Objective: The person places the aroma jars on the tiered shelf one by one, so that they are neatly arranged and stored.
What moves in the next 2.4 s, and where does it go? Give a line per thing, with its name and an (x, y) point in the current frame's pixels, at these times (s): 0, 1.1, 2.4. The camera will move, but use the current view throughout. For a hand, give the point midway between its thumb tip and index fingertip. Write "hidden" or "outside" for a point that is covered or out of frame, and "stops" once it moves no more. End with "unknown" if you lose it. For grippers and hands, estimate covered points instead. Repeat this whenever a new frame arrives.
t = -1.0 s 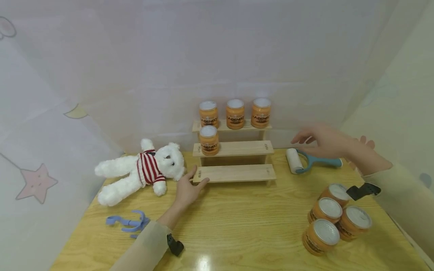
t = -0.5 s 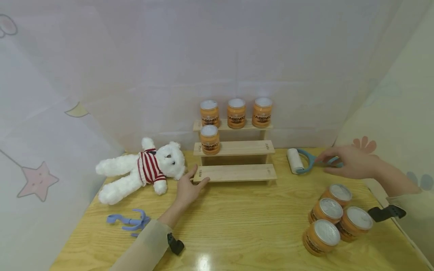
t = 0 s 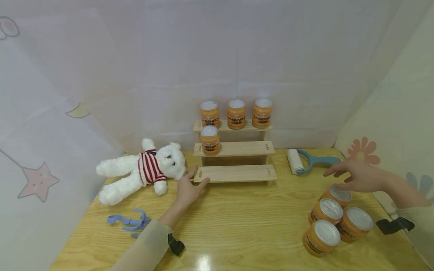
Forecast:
orange aroma jar: (337, 196) (335, 193) (280, 146)
right hand: (323, 182) (326, 192) (276, 145)

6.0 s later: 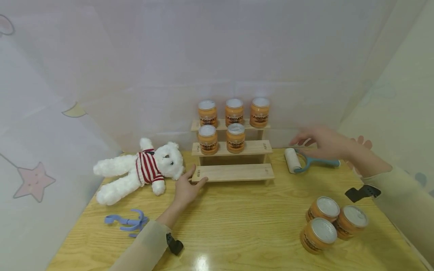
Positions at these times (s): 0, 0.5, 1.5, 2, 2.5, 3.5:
orange aroma jar: (323, 210) (323, 210) (323, 210) (322, 207) (313, 180) (281, 147)

